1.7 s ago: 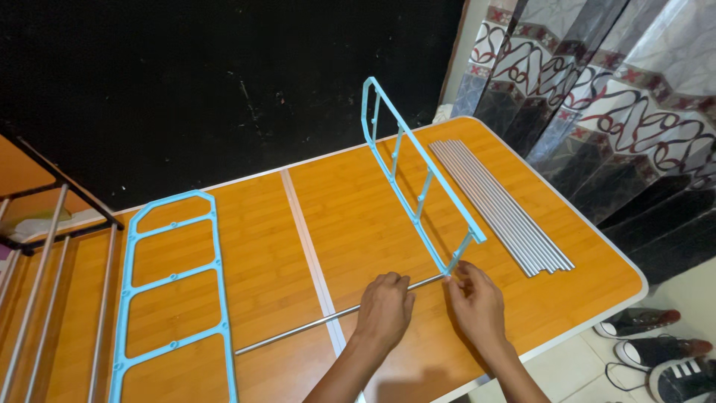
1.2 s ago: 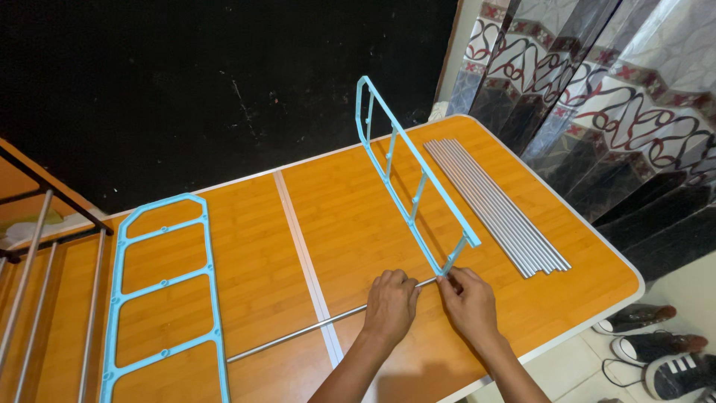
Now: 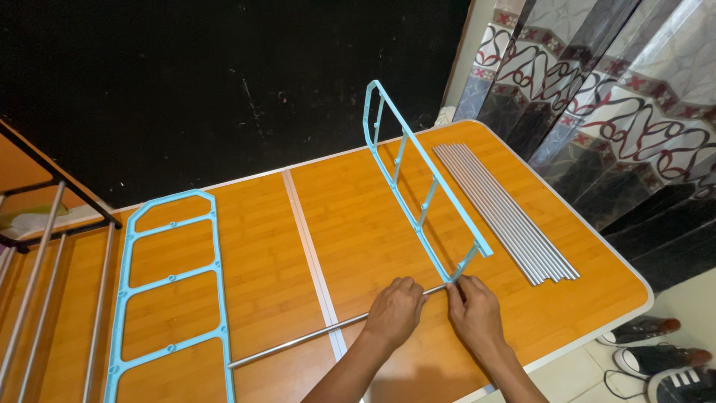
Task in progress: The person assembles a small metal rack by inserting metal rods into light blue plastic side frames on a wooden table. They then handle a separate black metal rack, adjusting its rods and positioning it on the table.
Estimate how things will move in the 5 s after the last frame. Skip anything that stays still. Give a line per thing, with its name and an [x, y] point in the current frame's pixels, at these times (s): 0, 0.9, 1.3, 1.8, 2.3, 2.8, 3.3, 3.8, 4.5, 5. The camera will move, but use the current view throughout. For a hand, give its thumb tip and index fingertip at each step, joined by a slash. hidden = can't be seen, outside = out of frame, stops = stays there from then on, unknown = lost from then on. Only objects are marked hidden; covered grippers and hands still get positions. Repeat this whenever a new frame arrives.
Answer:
silver metal rod: [339, 325] [339, 328] [338, 327] [337, 324] [337, 327] [339, 330] [341, 341] [342, 346] [341, 330] [341, 325]
left hand: [427, 297]/[418, 299] [426, 299]/[415, 303] [424, 298]/[414, 301] [424, 298]/[413, 302] [422, 298]/[413, 302] [424, 307]/[412, 309] [430, 314]/[416, 315] [434, 321]/[418, 316] [429, 292]/[411, 297] [427, 288]/[412, 291]

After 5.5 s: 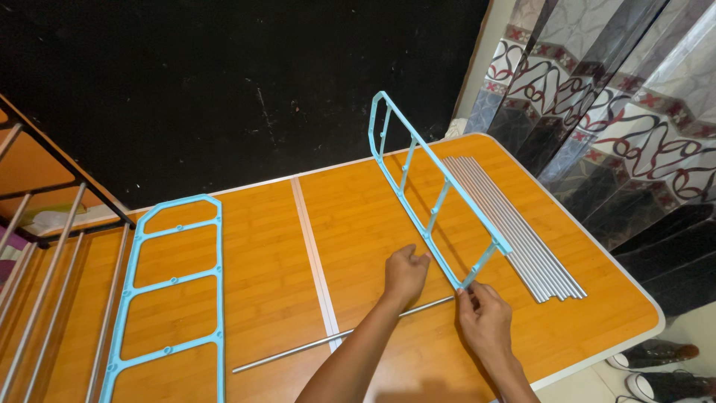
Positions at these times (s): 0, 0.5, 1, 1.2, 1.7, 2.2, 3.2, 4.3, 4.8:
light blue plastic side frame: [427, 190] [433, 193] [437, 215] [430, 227] [425, 232] [423, 231] [355, 266] [204, 312] [173, 319]
left hand: [429, 252]/[413, 243] [431, 253]/[419, 238] [417, 270]/[406, 251] [409, 275]/[398, 259] [396, 258]/[382, 265] [379, 223]/[376, 226] [300, 255]/[299, 244] [152, 308]/[156, 307] [131, 309]/[133, 308]
right hand: [460, 290]/[465, 286] [458, 294]/[463, 292] [453, 315]/[455, 320] [453, 320]/[456, 327] [466, 231]/[472, 226] [455, 206]/[453, 205] [398, 237]/[397, 238] [260, 280]/[262, 282] [224, 288]/[229, 293]

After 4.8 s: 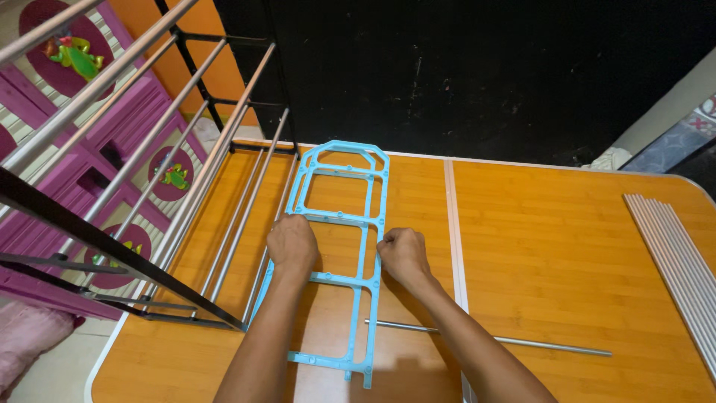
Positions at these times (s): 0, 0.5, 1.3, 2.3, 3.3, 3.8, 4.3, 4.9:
light blue plastic side frame: [330, 252] [325, 253] [333, 250] [336, 225] stops
silver metal rod: [488, 338] [488, 338] [488, 338] [483, 332] [566, 302] [627, 287] [662, 286] [681, 296]
left hand: [298, 230]/[298, 229] [300, 236]/[298, 235] [302, 239]/[298, 232] [412, 327]/[410, 328] [491, 260]/[487, 262] [580, 253]/[578, 254] [616, 253]/[617, 253] [626, 254]/[629, 252]
right hand: [383, 243]/[383, 249] [370, 241]/[373, 243] [376, 239]/[382, 239] [559, 345]/[550, 335] [639, 353]/[637, 350] [685, 356]/[679, 355] [705, 355]/[700, 363] [710, 348]/[709, 353]

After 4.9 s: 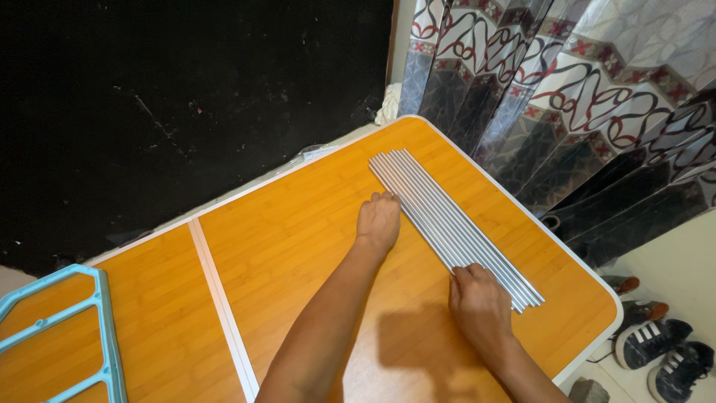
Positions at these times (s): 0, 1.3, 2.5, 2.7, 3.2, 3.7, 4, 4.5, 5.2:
light blue plastic side frame: [50, 347] [50, 347] outside outside outside outside [112, 400] [230, 342] [355, 303]
light blue plastic side frame: [53, 353] [53, 353] outside outside outside outside [146, 380] [253, 329] [363, 297]
silver metal rod: [425, 238] [410, 247] hidden hidden hidden hidden hidden hidden hidden
left hand: [390, 212]/[392, 208] [236, 333]/[213, 310] outside outside outside outside outside [190, 374]/[180, 383] [321, 331]/[306, 328]
right hand: [454, 277]/[457, 279] [319, 300]/[331, 273] [99, 398]/[130, 392] [98, 402]/[127, 390] [114, 399]/[131, 391] [135, 381]/[152, 370] [181, 353]/[198, 343] [285, 307]/[297, 299] [397, 272]/[404, 266]

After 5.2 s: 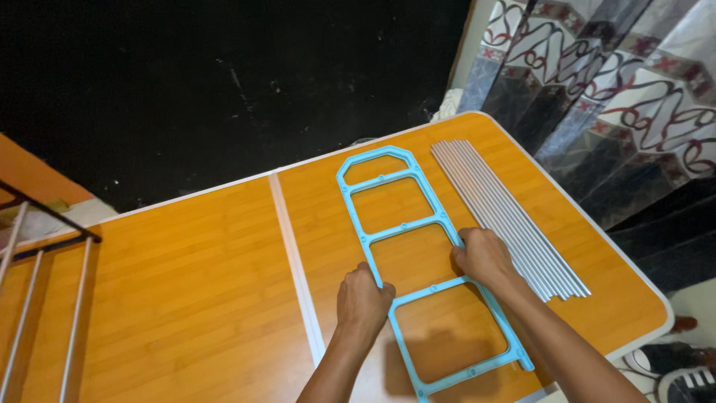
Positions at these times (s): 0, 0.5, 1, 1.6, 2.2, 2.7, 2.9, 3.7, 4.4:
light blue plastic side frame: [421, 264] [434, 259] [445, 253] [457, 246] [464, 242] [469, 240] [469, 240] [471, 239] [475, 238]
light blue plastic side frame: [421, 268] [434, 262] [445, 255] [457, 248] [465, 244] [469, 242] [469, 241] [471, 240] [457, 237]
left hand: [384, 286]/[370, 282] [405, 281]/[389, 283] [410, 272]/[404, 270] [422, 266]/[408, 253] [430, 265]/[414, 252] [434, 261]/[417, 247] [437, 260]/[420, 246] [436, 258]/[420, 245] [410, 282]/[394, 263]
right hand: [456, 249]/[463, 245] [470, 243]/[477, 238] [482, 239]/[484, 229] [492, 233]/[494, 222] [500, 232]/[502, 217] [504, 229]/[506, 215] [505, 229]/[507, 214] [507, 228]/[508, 214] [494, 234]/[502, 216]

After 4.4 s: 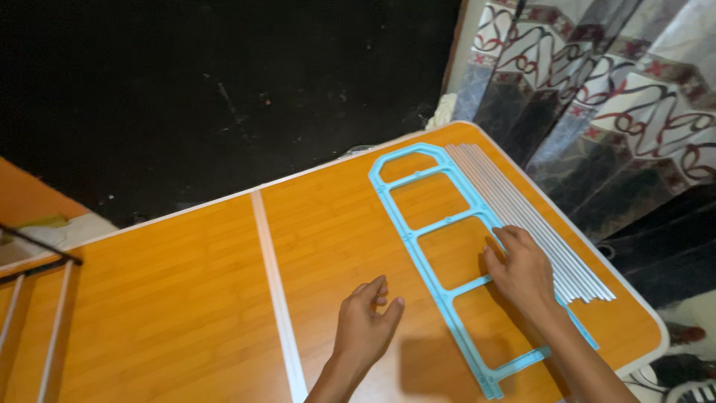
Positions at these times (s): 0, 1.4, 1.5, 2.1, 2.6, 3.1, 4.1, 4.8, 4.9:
black rack with metal rods: [34, 313] [34, 313] [34, 313] [34, 313] [34, 313] outside outside [59, 201] [97, 186]
left hand: [399, 302]/[383, 281] [205, 395]/[185, 368] outside/[155, 381] outside outside outside outside outside outside
right hand: [487, 249]/[496, 230] [345, 303]/[349, 279] [324, 303]/[329, 277] [104, 258]/[103, 239] outside outside outside [228, 148]/[223, 132] [261, 148]/[257, 132]

